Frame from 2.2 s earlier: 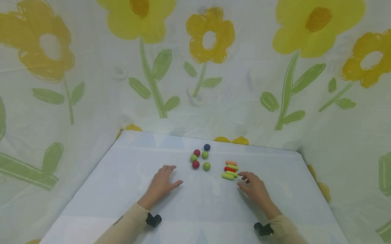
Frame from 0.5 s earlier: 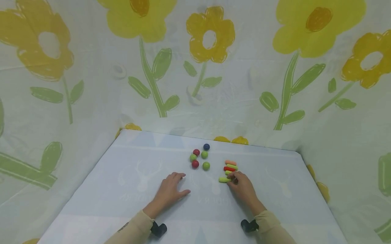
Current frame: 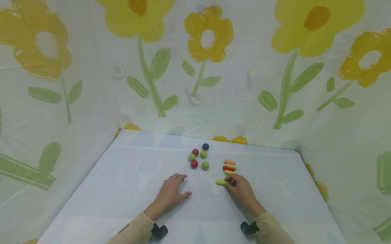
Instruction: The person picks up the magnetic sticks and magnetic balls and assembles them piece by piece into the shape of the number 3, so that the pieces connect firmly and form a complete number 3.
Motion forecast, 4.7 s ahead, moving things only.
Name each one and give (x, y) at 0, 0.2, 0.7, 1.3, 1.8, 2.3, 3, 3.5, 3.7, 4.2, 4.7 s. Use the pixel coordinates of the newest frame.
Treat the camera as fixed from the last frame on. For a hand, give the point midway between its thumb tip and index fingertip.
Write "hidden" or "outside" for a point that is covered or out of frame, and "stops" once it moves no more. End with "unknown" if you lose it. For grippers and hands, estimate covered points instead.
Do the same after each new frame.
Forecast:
yellow-green magnetic stick: (222, 182) (221, 184) (214, 190) (207, 194) (202, 196) stops
left hand: (188, 186) (188, 187) (190, 189) (194, 191) (196, 195) stops
right hand: (224, 185) (223, 186) (217, 192) (210, 196) (205, 197) (204, 199) (204, 198) (208, 184) (207, 177) (204, 167) (203, 168)

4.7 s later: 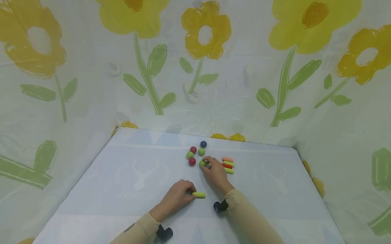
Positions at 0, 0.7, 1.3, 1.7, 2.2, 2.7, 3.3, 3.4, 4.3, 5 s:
green magnetic ball: (202, 164) (205, 174) (209, 187) (210, 192) stops
left hand: (194, 196) (194, 196) (194, 196) (195, 196) (195, 195) (196, 195) (190, 183) (189, 181) (188, 166) (192, 163)
right hand: (201, 165) (203, 176) (208, 188) (210, 193) stops

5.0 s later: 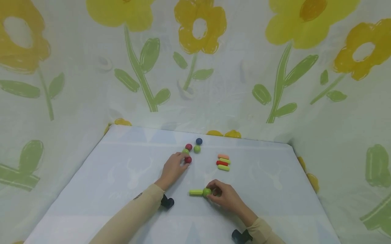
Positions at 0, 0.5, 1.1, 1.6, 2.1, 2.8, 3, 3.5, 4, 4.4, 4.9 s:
red magnetic ball: (188, 160) (187, 162) (186, 167) (186, 175) (186, 182) (186, 187) (186, 188) (186, 189) (186, 189) (187, 190) hidden
left hand: (188, 161) (188, 163) (187, 169) (187, 176) (187, 184) (187, 189) (187, 189) (187, 190) (188, 189) (196, 190) (204, 193)

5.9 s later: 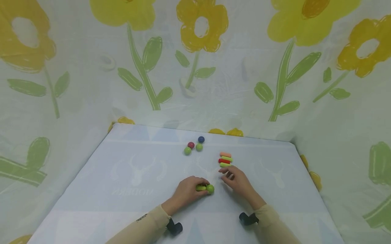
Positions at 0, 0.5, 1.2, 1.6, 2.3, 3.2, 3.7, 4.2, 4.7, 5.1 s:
yellow-green magnetic stick: (225, 165) (225, 165) (224, 167) (222, 170) (217, 179) (213, 178) stops
right hand: (219, 176) (225, 168) (223, 168) (220, 171) (214, 180) (212, 179) (211, 179) (211, 176) stops

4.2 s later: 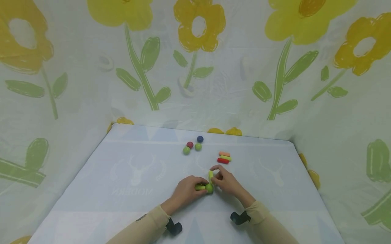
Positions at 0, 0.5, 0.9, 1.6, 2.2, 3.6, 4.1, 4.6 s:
right hand: (210, 176) (209, 176) (208, 176) (208, 177) (208, 176) (205, 156) (202, 150) (197, 148)

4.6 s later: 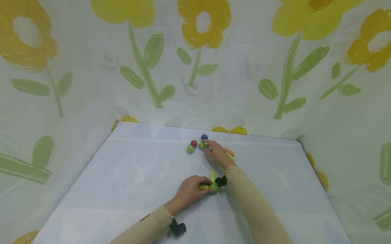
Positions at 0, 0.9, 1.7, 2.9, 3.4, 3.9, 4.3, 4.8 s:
green magnetic ball: (202, 145) (206, 154) (212, 166) stops
right hand: (201, 147) (204, 154) (211, 166) (212, 168) (222, 161) (226, 159) (223, 158) (221, 162)

